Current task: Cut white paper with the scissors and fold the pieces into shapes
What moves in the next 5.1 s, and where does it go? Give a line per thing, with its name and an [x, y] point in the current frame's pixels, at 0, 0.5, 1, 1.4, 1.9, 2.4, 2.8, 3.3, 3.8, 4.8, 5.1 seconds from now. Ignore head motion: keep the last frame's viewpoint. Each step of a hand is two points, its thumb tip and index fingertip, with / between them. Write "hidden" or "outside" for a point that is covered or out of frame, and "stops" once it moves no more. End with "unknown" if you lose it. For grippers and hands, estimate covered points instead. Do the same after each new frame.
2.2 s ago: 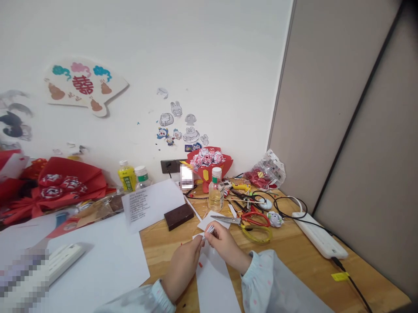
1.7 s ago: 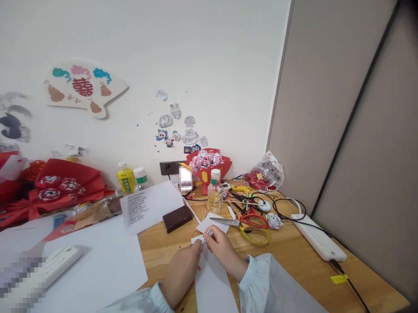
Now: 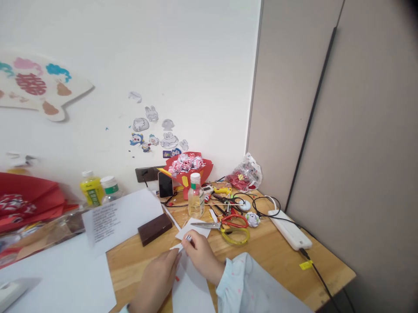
left hand: [177, 256]/[180, 264] [182, 253]/[182, 266] [189, 253]/[182, 271] [185, 249]/[184, 267] [184, 249]/[184, 265] [182, 251]/[185, 264] [180, 254]/[183, 265] [180, 253]/[181, 265] [179, 255]/[182, 265] [178, 252]/[181, 269] [178, 251]/[181, 269]
right hand: [184, 240]/[184, 247] [185, 238]/[183, 244] [184, 240]/[179, 237] [183, 242]/[178, 242] [185, 237]/[177, 244] [186, 239]/[180, 249] [182, 245]/[180, 248] [183, 244]/[178, 249] [183, 243]/[178, 237] [183, 243]/[178, 241] [183, 244]/[177, 241]

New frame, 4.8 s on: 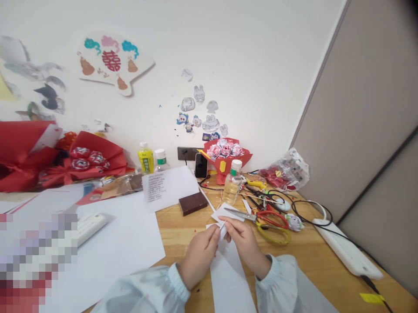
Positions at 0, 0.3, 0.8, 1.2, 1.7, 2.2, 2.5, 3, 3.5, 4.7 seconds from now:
right hand: [225, 222]/[217, 219] [225, 223]/[216, 218] [224, 225]/[216, 219] [224, 224]/[216, 221] [224, 224]/[216, 224] [226, 223]/[216, 222] [225, 225]/[218, 219] [224, 225]/[217, 221] [224, 225]/[219, 224] [226, 226]/[222, 226]

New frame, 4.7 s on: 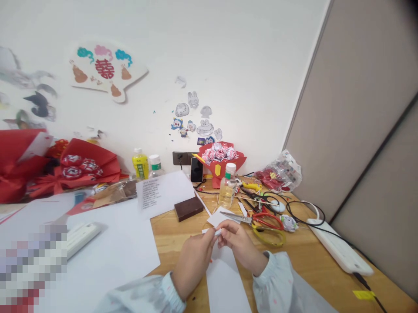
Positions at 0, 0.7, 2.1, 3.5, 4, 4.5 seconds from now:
left hand: [214, 237]/[217, 242] [213, 241]/[217, 244] [216, 232]/[215, 243] [204, 217]/[208, 224] [205, 218]/[207, 219] [209, 223]/[202, 231]
right hand: [221, 232]/[218, 231] [222, 232]/[220, 235] [231, 218]/[229, 223] [220, 232]/[216, 234] [220, 232]/[216, 234] [215, 239]/[215, 246]

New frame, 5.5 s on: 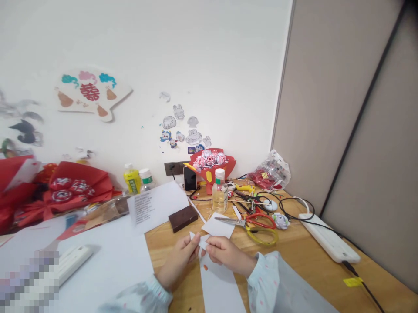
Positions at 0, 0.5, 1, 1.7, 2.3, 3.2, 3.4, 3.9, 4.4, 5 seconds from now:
small folded white paper piece: [201, 243] [202, 244] [202, 244] [201, 241] [202, 239] [203, 240] [201, 238] [200, 238] [201, 235] [202, 231]
left hand: [201, 232]/[194, 254] [200, 235]/[202, 252] [202, 233]/[199, 244] [203, 230]/[201, 243] [203, 230]/[202, 245] [203, 231]/[203, 244] [204, 232]/[203, 243] [202, 229]/[204, 239] [200, 228]/[204, 234] [201, 229]/[204, 229]
right hand: [206, 245]/[207, 257] [206, 245]/[205, 257] [204, 242]/[204, 256] [205, 240]/[204, 253] [207, 236]/[205, 250] [206, 239]/[204, 251] [204, 243]/[205, 252] [205, 245]/[204, 255] [208, 241]/[207, 247] [211, 234]/[212, 239]

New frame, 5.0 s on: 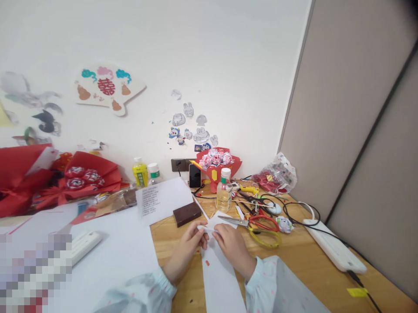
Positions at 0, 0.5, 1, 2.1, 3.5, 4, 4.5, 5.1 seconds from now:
left hand: [205, 226]/[207, 226] [204, 225]/[204, 231] [203, 224]/[205, 236] [201, 225]/[203, 232] [203, 224]/[205, 230] [204, 224]/[205, 229] [202, 225]/[203, 249] [202, 224]/[206, 239]
right hand: [214, 232]/[214, 237] [214, 233]/[215, 239] [213, 233]/[213, 241] [212, 236]/[213, 243] [209, 233]/[207, 242] stops

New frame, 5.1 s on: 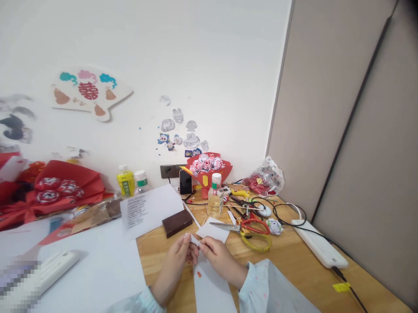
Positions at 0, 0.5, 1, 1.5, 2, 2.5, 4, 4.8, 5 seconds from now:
left hand: [193, 233]/[197, 248] [193, 232]/[196, 232] [193, 235]/[196, 241] [193, 234]/[196, 240] [195, 235]/[199, 237] [197, 237]/[202, 236] [197, 238]/[202, 239] [188, 231]/[191, 238] [185, 230]/[190, 236]
right hand: [200, 244]/[197, 254] [200, 245]/[197, 254] [201, 250]/[199, 259] [203, 249]/[201, 257] [203, 248]/[201, 261] [202, 246]/[199, 259] [204, 242]/[201, 258] [205, 242]/[206, 253] [204, 244]/[203, 247]

